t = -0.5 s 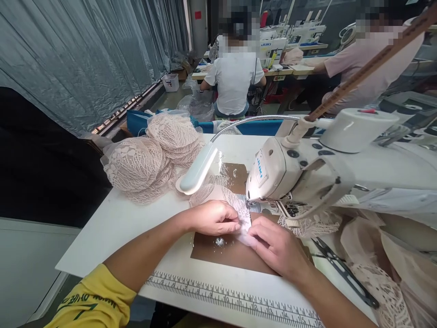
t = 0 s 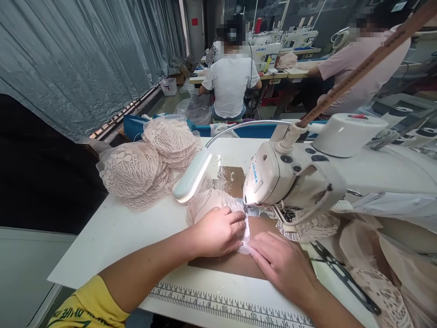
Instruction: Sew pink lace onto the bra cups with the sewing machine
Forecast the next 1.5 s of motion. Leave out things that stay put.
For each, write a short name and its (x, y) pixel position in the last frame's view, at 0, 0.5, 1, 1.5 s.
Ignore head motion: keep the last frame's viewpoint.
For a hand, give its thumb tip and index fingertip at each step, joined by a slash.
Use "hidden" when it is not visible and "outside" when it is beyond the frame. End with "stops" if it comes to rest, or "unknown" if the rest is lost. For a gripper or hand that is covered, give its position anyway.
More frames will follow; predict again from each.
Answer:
pink lace bra cup: (217, 208) (218, 204) (220, 198) (219, 196)
left hand: (243, 242)/(247, 224) (246, 242)/(247, 221) (241, 229)/(247, 219) (236, 228)/(246, 219)
right hand: (255, 246)/(252, 253) (256, 241)/(249, 244) (258, 236)/(247, 230) (261, 237)/(247, 230)

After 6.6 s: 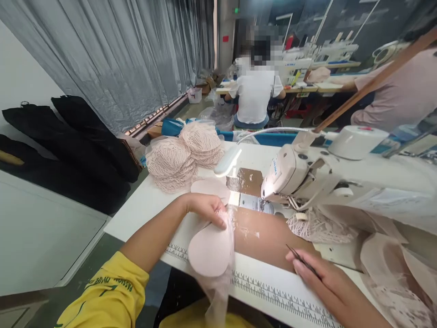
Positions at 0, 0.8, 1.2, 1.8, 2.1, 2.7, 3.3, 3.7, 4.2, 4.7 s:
pink lace bra cup: (212, 252) (240, 245) (241, 243) (242, 253) (242, 251) (244, 253) (243, 255) stops
black thread snips: (303, 261) (280, 233) (276, 229) (269, 224) (271, 223) (267, 230) (268, 232) (265, 231) (268, 232) (268, 233)
left hand: (224, 230)/(220, 228) (246, 218)/(245, 217) (244, 217)/(245, 215) (255, 229)/(249, 226) (257, 229)/(257, 228) (260, 231)/(250, 234) (256, 230)/(250, 232) (259, 232)/(250, 234) (255, 230)/(251, 229) (254, 229)/(251, 232)
right hand: (296, 264)/(286, 261) (271, 225)/(258, 226) unknown

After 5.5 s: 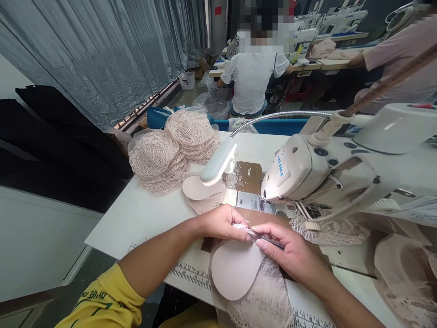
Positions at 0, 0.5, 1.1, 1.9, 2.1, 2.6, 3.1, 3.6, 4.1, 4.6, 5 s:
black thread snips: (266, 239) (265, 236) (261, 234) (265, 239) (265, 240) (264, 239) (263, 239) (257, 239) (268, 242) (272, 240) (265, 244)
left hand: (255, 241)/(243, 240) (257, 246)/(241, 242) (253, 244)/(243, 240) (255, 247)/(238, 243) (255, 246)/(241, 243) (255, 248)/(235, 241) (256, 249)/(236, 242) (250, 241)/(247, 236) (244, 248)/(243, 239) (256, 241)/(256, 240) (259, 249)/(249, 254)
right hand: (256, 239)/(248, 231) (255, 234)/(246, 229) (258, 235)/(251, 229) (256, 241)/(249, 238) (256, 241)/(246, 236) (254, 238)/(248, 238) (252, 239)/(246, 238) (249, 237)/(244, 229) (254, 241)/(246, 242) (265, 241)/(253, 232) (256, 244)/(250, 243)

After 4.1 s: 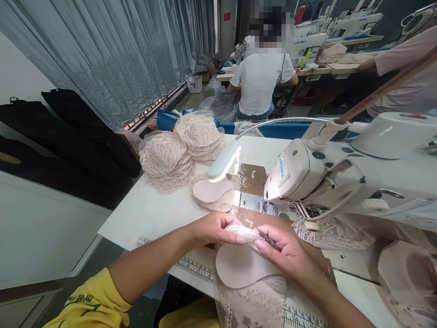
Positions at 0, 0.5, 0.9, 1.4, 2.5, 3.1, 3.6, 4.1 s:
pink lace bra cup: (249, 273) (249, 272) (248, 275) (246, 272) (248, 275) (246, 269) (247, 271) (249, 284)
black thread snips: (268, 240) (273, 239) (266, 241) (272, 240) (259, 238) (277, 234) (275, 234) (272, 241)
left hand: (246, 244)/(245, 236) (257, 238)/(257, 238) (259, 246)/(250, 251) (257, 241)/(258, 240) (261, 246)/(238, 245) (247, 223)/(248, 226) (234, 223)/(235, 217) (254, 243)/(247, 249)
right hand: (255, 238)/(247, 239) (266, 239)/(255, 230) (257, 241)/(251, 240) (263, 239)/(257, 237) (254, 235)/(252, 240) (265, 234)/(260, 225) (264, 234)/(257, 237) (260, 241)/(266, 256)

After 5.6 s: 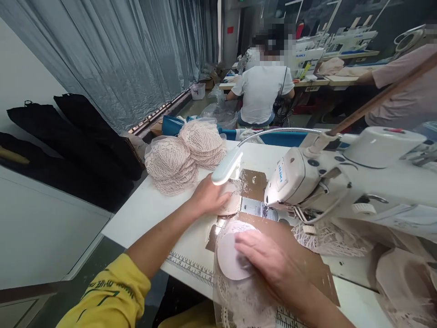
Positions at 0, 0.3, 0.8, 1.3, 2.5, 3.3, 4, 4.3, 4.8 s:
pink lace bra cup: (238, 262) (273, 286) (277, 300) stops
pink lace bra cup: (227, 200) (223, 220) (228, 242) (232, 263) (238, 264) (230, 255) (232, 256) (232, 257) (233, 263)
black thread snips: hidden (275, 264) (269, 234) (270, 236) (273, 237) (267, 228) (262, 235) (259, 234) (258, 229)
left hand: (228, 197)/(230, 186) (228, 206)/(226, 205) (238, 222)/(238, 221) (255, 240)/(252, 236) (236, 250)/(232, 240) (249, 233)/(249, 233) (256, 238)/(242, 239) (256, 240)/(240, 239) (257, 244)/(249, 244)
right hand: (252, 258)/(237, 250) (274, 268)/(273, 277) (254, 234)/(255, 237) (257, 232)/(265, 249) (256, 235)/(258, 244) (261, 225)/(253, 222) (254, 232)/(250, 233) (256, 232)/(254, 237) (253, 230)/(251, 230)

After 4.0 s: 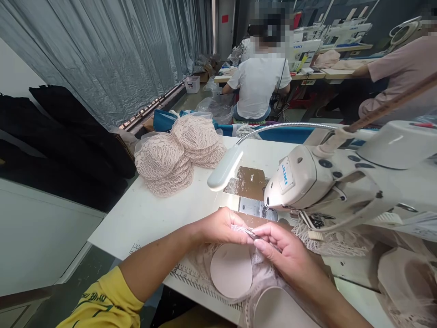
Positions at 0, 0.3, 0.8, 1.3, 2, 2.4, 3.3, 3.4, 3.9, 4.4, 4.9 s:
pink lace bra cup: (231, 267) (232, 268) (233, 273) (238, 263) (242, 246) (249, 245) (253, 252) (253, 248) (251, 240) (245, 233) (243, 230)
black thread snips: (264, 240) (260, 239) (258, 233) (267, 235) (296, 247) (269, 236) (271, 246) (269, 242) (270, 239) (269, 243) (269, 243)
left hand: (258, 246)/(242, 245) (258, 247)/(240, 245) (259, 250)/(250, 249) (237, 233)/(233, 228) (246, 215)/(241, 209) (254, 213)/(256, 207) (252, 252)/(260, 222) (254, 248)/(263, 218) (252, 241)/(265, 212) (260, 248)/(269, 223) (259, 242)/(266, 221)
right hand: (255, 238)/(250, 237) (257, 237)/(254, 242) (254, 235)/(251, 234) (256, 233)/(251, 238) (282, 246)/(304, 263) (278, 242)/(262, 228) (281, 248)/(263, 228) (283, 248)/(262, 223) (283, 241)/(265, 223) (285, 247)/(264, 225) (283, 245)/(264, 224)

